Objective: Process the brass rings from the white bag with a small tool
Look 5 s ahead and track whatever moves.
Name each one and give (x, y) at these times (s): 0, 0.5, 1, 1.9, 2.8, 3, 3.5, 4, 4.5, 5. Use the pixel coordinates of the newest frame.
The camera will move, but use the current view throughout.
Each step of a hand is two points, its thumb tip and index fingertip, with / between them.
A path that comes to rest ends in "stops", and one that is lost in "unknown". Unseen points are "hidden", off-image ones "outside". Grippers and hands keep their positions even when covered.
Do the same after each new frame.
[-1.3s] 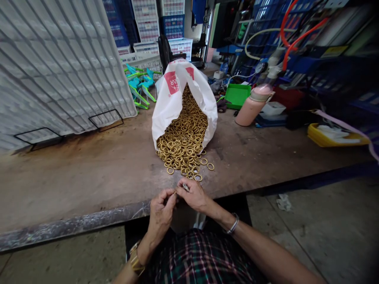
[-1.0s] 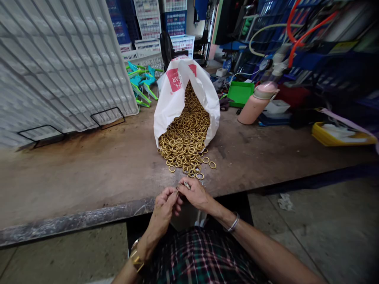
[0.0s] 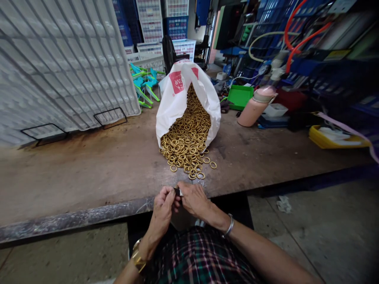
small trimming knife: (179, 192) (173, 174) (174, 175) (180, 177) (172, 188) (171, 188) (211, 164) (216, 165) (183, 186) (182, 182)
brass ring: (175, 192) (166, 196) (158, 201) hidden hidden hidden (163, 205) (168, 205) hidden hidden
brass ring: hidden hidden hidden (171, 185) (167, 185) (168, 186) (167, 191) (171, 197) hidden hidden
brass ring: (213, 165) (213, 165) (213, 165) (213, 165) (213, 165) (213, 165) (202, 172) (189, 180) (176, 189) (173, 187)
left hand: (175, 189)/(176, 196) (168, 192)/(169, 195) (160, 185)/(161, 186) (169, 185)/(172, 191) (166, 186)/(167, 193) (165, 187)/(166, 195) (169, 188)/(170, 192) (172, 188)/(171, 190) (174, 187)/(175, 192) (172, 186)/(174, 191)
right hand: (182, 193)/(179, 192) (178, 176)/(175, 171) (175, 176)/(173, 174) (171, 180)/(174, 185) (175, 190)/(170, 188) (174, 191)/(170, 187) (208, 166)/(208, 163) (214, 166)/(215, 163) (177, 186)/(175, 187) (174, 181)/(175, 188)

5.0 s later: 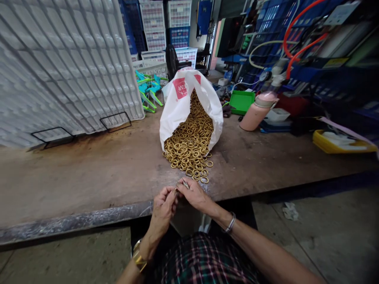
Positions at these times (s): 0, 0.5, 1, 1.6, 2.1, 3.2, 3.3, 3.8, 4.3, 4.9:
small trimming knife: (186, 185) (186, 183) (178, 191) (177, 190) (177, 191) (191, 188) (188, 189) (186, 187) (187, 184) (181, 193)
brass ring: (204, 180) (204, 180) (204, 180) (204, 180) (204, 180) (184, 190) (180, 192) (177, 191) stops
left hand: (176, 189)/(178, 194) (176, 188)/(176, 194) (173, 186)/(174, 193) (172, 188)/(173, 195) (172, 196)/(173, 203) (179, 189)/(179, 190) (177, 189)/(178, 192) (177, 190)/(177, 195) stops
right hand: (178, 184)/(178, 191) (179, 182)/(178, 189) (180, 193)/(176, 192) (181, 193)/(177, 190) (182, 196)/(178, 195) (186, 188)/(185, 187) (182, 188)/(181, 189) (178, 186)/(178, 191) (179, 183)/(178, 190) (184, 195)/(179, 194)

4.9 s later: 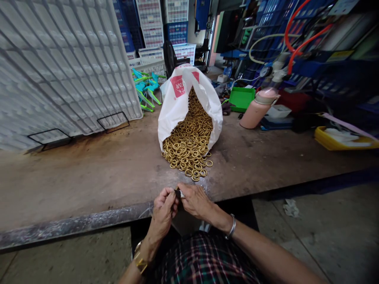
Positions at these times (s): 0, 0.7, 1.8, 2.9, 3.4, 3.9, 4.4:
small trimming knife: (180, 194) (180, 188) (181, 189) (184, 185) (182, 184) (177, 192) (175, 193)
brass ring: (176, 192) (176, 199) hidden hidden hidden hidden hidden
left hand: (174, 191)/(174, 197) (175, 198)/(174, 206) (170, 186)/(169, 185) (173, 190)/(173, 196) (170, 191)/(170, 197) (169, 191)/(168, 196) (169, 194)/(169, 201)
right hand: (183, 196)/(178, 195) (185, 196)/(179, 191) (184, 190)/(176, 187) (176, 185)/(175, 190) (174, 185)/(174, 190) (181, 197)/(174, 194) (179, 197)/(174, 194)

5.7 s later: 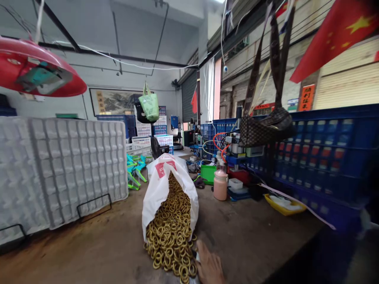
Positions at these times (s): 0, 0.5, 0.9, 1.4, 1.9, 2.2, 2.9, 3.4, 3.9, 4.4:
small trimming knife: (198, 257) (187, 277) outside outside outside outside outside outside outside outside

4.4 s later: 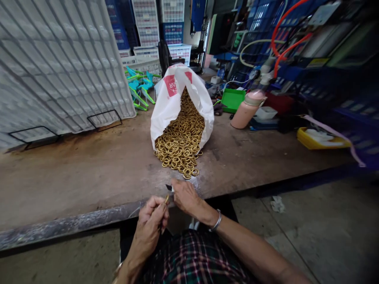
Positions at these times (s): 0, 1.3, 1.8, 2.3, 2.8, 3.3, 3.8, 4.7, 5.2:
small trimming knife: (171, 188) (178, 186) (175, 183) (172, 191) (172, 192) (171, 178) (169, 177) (167, 182) (169, 181)
brass ring: hidden (168, 186) (166, 187) (166, 188) (165, 189) (153, 197) (150, 195) hidden hidden
brass ring: hidden (169, 182) (166, 182) (166, 182) (165, 183) (165, 182) (165, 180) (160, 185) (159, 186)
left hand: (164, 200)/(164, 206) (164, 187)/(166, 187) (166, 187)/(167, 191) (165, 188)/(166, 192) (166, 191)/(166, 199) (152, 192)/(154, 196) (152, 194)/(151, 189) (156, 184)/(157, 182) (158, 185)/(160, 189)
right hand: (178, 194)/(172, 188) (171, 184)/(170, 185) (167, 182)/(168, 187) (176, 193)/(170, 190) (176, 193)/(171, 188) (168, 180)/(169, 176) (170, 180)/(167, 176) (168, 184)/(164, 181) (161, 180)/(164, 187)

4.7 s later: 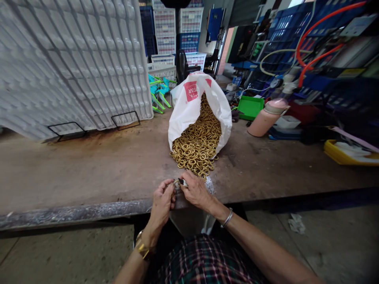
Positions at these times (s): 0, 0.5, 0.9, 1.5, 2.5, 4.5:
small trimming knife: (184, 182) (185, 182) (186, 181) (187, 185) (181, 191) (192, 180)
left hand: (175, 183)/(174, 182) (177, 184)/(177, 188) (177, 184)/(178, 191) (177, 186)/(177, 191) (177, 187)/(176, 195) (183, 187)/(184, 191)
right hand: (184, 184)/(180, 181) (178, 180)/(180, 187) (179, 181)/(180, 186) (183, 184)/(180, 186) (185, 192)/(180, 190) (182, 181)/(184, 188)

